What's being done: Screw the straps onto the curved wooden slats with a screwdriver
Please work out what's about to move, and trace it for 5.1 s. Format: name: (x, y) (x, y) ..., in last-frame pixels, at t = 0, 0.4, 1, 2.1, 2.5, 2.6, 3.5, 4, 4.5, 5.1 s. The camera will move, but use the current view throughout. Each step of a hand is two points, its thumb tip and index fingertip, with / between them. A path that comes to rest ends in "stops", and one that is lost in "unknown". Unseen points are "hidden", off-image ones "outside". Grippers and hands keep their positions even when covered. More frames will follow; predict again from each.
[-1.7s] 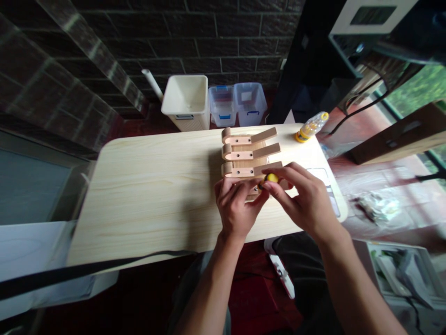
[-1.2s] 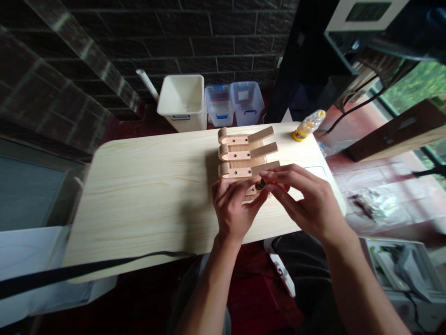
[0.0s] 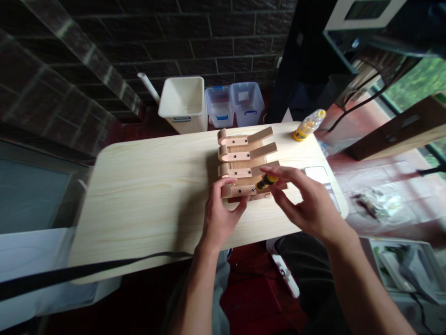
right hand: (272, 192)/(264, 178) (272, 188)/(270, 175) (267, 192)/(256, 182) (268, 193)/(258, 183) (266, 193)/(261, 183) (267, 194)/(260, 183) (268, 196)/(260, 186) (273, 191)/(268, 178) (271, 188)/(264, 174) (268, 190)/(262, 176)

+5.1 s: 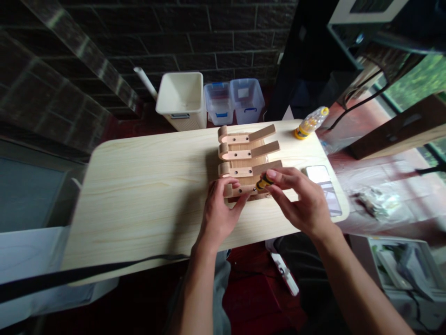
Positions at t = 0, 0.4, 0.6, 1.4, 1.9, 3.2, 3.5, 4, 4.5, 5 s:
right hand: (271, 190)/(265, 176) (271, 193)/(268, 177) (269, 192)/(266, 176) (268, 191)/(268, 173) (267, 196)/(267, 179) (268, 196)/(270, 179) (268, 195)/(273, 179) (266, 196)/(272, 179) (268, 198)/(272, 182) (268, 195)/(277, 179)

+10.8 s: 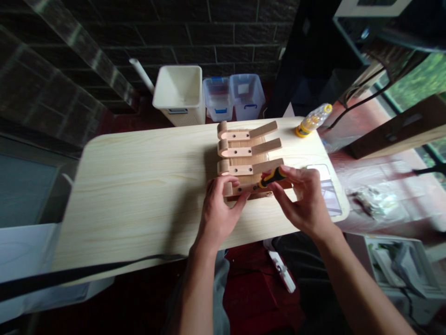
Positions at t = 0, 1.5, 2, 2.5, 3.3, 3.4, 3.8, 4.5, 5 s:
wooden slatted rack with hooks: (245, 158) (244, 158) (247, 157) (248, 158) (255, 158) (256, 157) (258, 157) stops
yellow and black screwdriver: (271, 177) (272, 177) (272, 174) (271, 177) (284, 183) (288, 183) (290, 185) (294, 184) (295, 181)
left hand: (244, 192)/(237, 182) (240, 179)/(226, 173) (242, 174)/(235, 171) (242, 173)/(232, 168) (247, 175)/(230, 165) (249, 175)/(230, 164) (251, 175)/(227, 163) (253, 174)/(233, 164) (252, 175)/(234, 167)
right hand: (272, 193)/(281, 170) (274, 190)/(278, 169) (273, 189)/(277, 168) (272, 190)/(280, 170) (283, 195)/(301, 179) (287, 197)/(307, 181) (287, 197)/(307, 184) (291, 194)/(317, 182) (292, 191)/(317, 181)

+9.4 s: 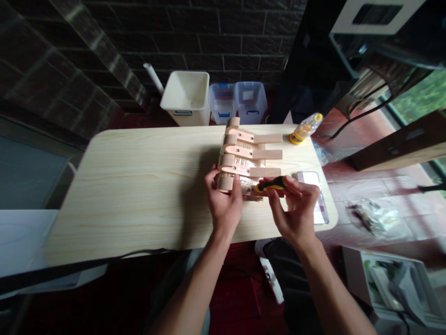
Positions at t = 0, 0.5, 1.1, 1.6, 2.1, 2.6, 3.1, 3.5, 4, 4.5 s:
wooden slatted rack with hooks: (245, 159) (245, 159) (245, 160) (245, 159) (246, 157) (247, 157) (248, 157) (247, 157) (248, 158) (252, 170)
yellow and black screwdriver: (271, 184) (270, 186) (271, 187) (271, 185) (273, 183) (274, 182) (274, 183) (274, 185) (273, 184) (264, 210)
left hand: (237, 176)/(222, 171) (237, 176)/(223, 171) (237, 177)/(223, 171) (237, 177)/(223, 172) (238, 177)/(224, 173) (237, 177)/(225, 172) (238, 177)/(225, 172) (238, 177)/(225, 172) (239, 177)/(225, 171) (241, 185)/(217, 169)
right hand: (270, 197)/(285, 183) (269, 199)/(286, 184) (268, 200)/(286, 184) (270, 197)/(287, 183) (270, 196)/(287, 182) (270, 195)/(287, 180) (272, 197)/(286, 182) (271, 197)/(288, 185) (271, 196)/(287, 184) (273, 219)/(267, 214)

